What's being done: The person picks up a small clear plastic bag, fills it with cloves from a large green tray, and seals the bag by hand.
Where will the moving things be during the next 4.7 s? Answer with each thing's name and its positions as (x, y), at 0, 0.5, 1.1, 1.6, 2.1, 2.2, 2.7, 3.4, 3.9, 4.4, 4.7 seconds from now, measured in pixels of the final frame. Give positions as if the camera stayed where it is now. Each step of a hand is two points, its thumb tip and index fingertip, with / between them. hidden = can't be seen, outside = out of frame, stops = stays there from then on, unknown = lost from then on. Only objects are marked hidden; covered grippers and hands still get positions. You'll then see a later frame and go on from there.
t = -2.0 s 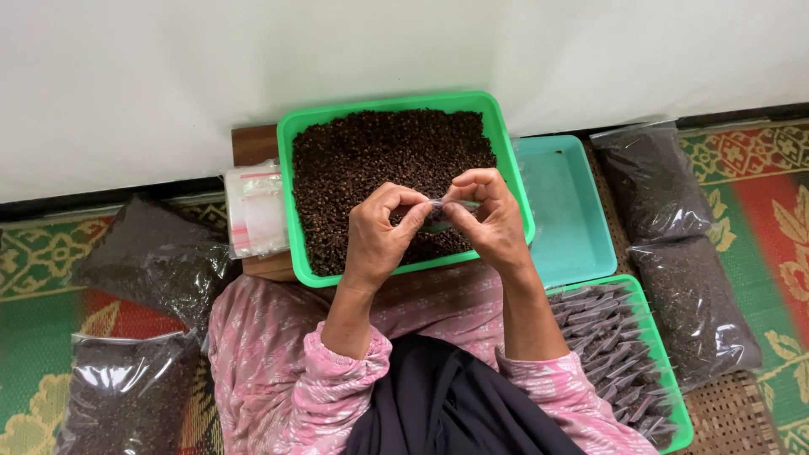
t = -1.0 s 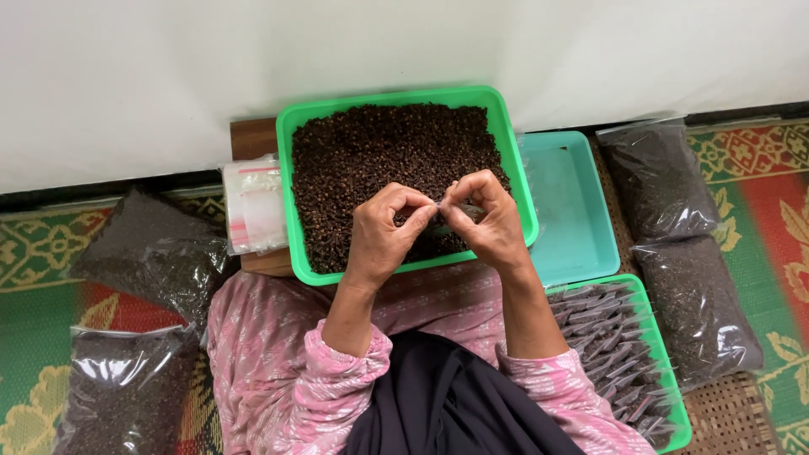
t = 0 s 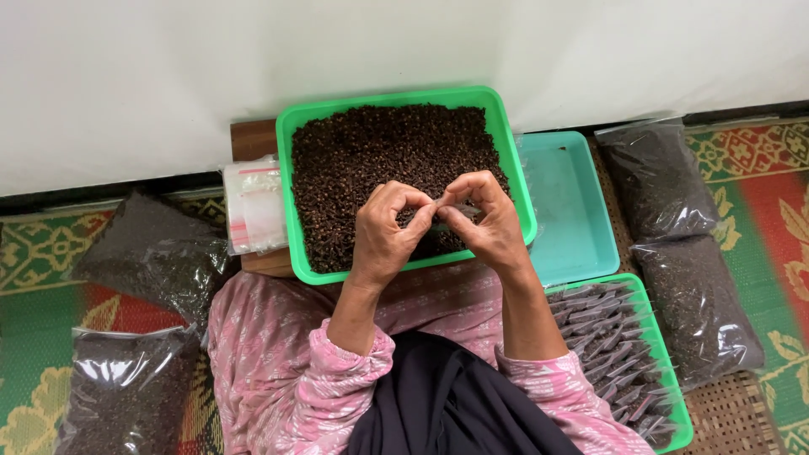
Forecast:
small clear plastic bag of cloves: (437, 220) (439, 218) (441, 219) (440, 215) (443, 216) (443, 216) (441, 216) (459, 209) (570, 222) (529, 254) (533, 254)
left hand: (434, 205)/(429, 208) (437, 207)/(432, 203) (437, 204)/(433, 201) (433, 207)/(430, 204) (435, 209)/(430, 206) (435, 210)/(430, 207) (436, 207)/(433, 208) (448, 202)/(444, 198) (439, 235)/(437, 220) stops
right hand: (442, 212)/(453, 189) (450, 207)/(460, 183) (452, 208)/(461, 182) (453, 204)/(462, 190) (456, 206)/(464, 192) (455, 206)/(464, 192) (444, 208)/(450, 188) (462, 202)/(461, 198) (590, 219)/(587, 215) (531, 252)/(534, 247) (526, 264)/(547, 224)

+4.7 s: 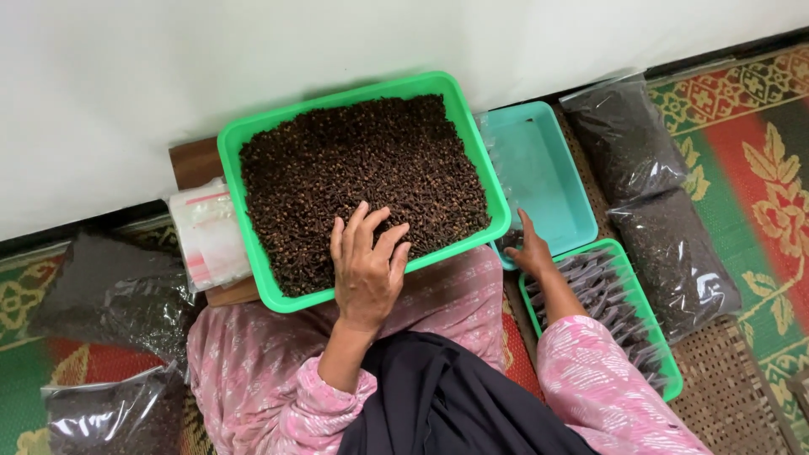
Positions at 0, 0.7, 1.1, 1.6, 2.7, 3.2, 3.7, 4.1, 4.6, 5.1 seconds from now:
small clear plastic zip bag: hidden hidden hidden hidden (188, 222) (321, 207) (354, 226) (365, 226) (364, 230) (374, 224)
left hand: (410, 243)/(405, 229) (408, 242)/(407, 227) (413, 246)/(410, 226) (196, 250)/(187, 243) (172, 223)/(171, 208) (326, 222)/(313, 225) (356, 226)/(350, 211) (372, 222)/(354, 225) (377, 227)/(356, 235) (383, 232)/(360, 239)
right hand: (505, 251)/(521, 209) (496, 229)/(514, 191) (493, 227)/(515, 192) (507, 239)/(528, 209) (518, 241)/(534, 215) (518, 171)/(546, 135) (374, 216)/(370, 212) (377, 223)/(372, 185) (379, 222)/(372, 205) (377, 229)/(378, 223)

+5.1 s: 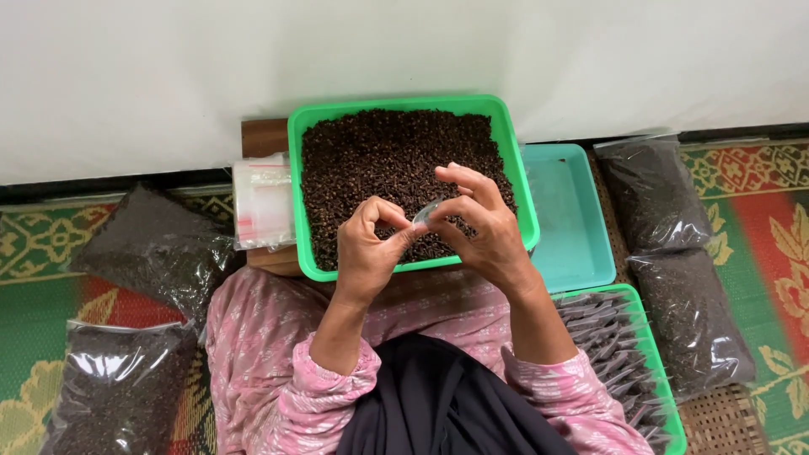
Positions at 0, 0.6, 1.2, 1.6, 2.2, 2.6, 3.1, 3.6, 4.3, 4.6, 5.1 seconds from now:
small clear plastic zip bag: (425, 217) (425, 237) (432, 220) (430, 198) (432, 196) (430, 198) (432, 206) (432, 208) (443, 201) (449, 202) (440, 212)
left hand: (430, 227)/(407, 230) (452, 281)/(443, 196) (426, 236)/(414, 218) (413, 202)/(402, 204) (416, 201)/(403, 204) (415, 202)/(404, 206) (417, 207)/(410, 212) (438, 211)/(414, 212) (409, 186)/(425, 194) (414, 188)/(412, 191) (415, 180)/(419, 172)
right hand: (427, 222)/(431, 216) (431, 235)/(436, 237) (452, 233)/(461, 230) (460, 229)/(450, 184) (474, 205)/(461, 184) (467, 213)/(452, 198) (463, 226)/(444, 216) (456, 235)/(446, 215) (456, 235)/(469, 231) (466, 233)/(481, 227) (467, 241)/(482, 237)

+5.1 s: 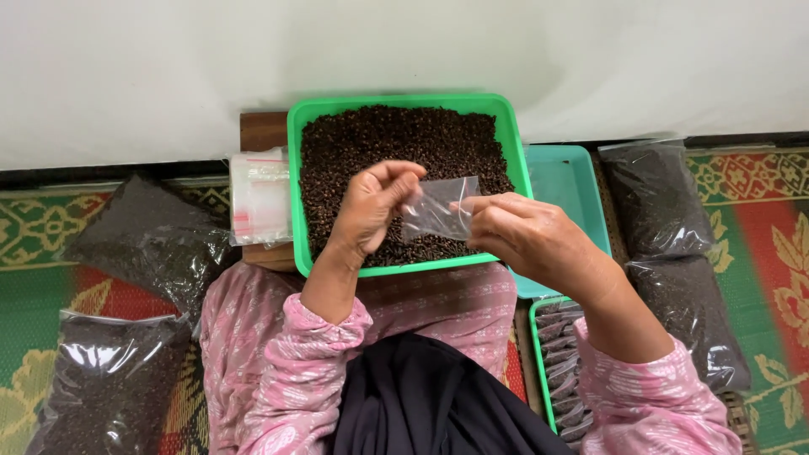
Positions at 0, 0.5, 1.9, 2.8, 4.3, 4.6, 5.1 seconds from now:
small clear plastic zip bag: (439, 209) (438, 203) (412, 161) (409, 164) (390, 152) (396, 156) (408, 161)
left hand: (414, 177)/(418, 168) (471, 235)/(455, 180) (441, 172)/(420, 152) (432, 169)/(412, 156) (418, 154)/(394, 141) (423, 161)/(401, 146) (428, 170)/(410, 151)
right hand: (466, 237)/(481, 234) (447, 229)/(451, 224) (485, 239)/(479, 192) (439, 202)/(433, 192) (420, 219)/(420, 195) (427, 231)/(419, 198) (447, 173)/(438, 159)

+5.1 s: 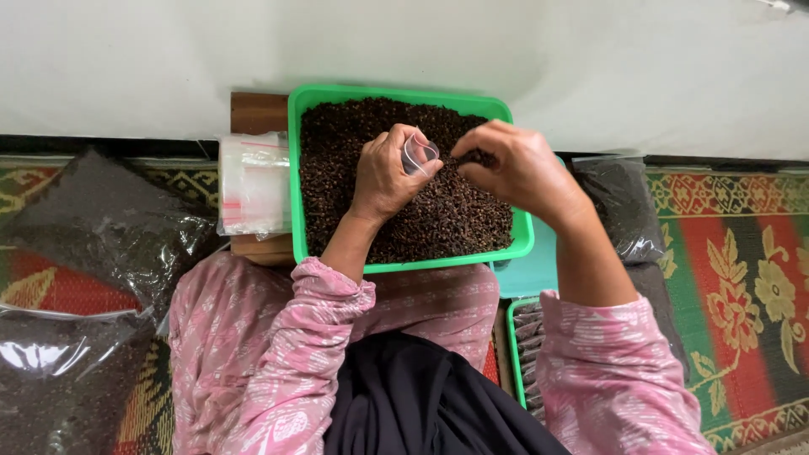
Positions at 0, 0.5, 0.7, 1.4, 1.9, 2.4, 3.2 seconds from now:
right hand: (466, 170)/(459, 155) (430, 167)/(419, 146) (458, 153)/(451, 127) (461, 243)/(459, 186) (432, 216)/(431, 183) (466, 168)/(459, 142) (463, 139)/(453, 118)

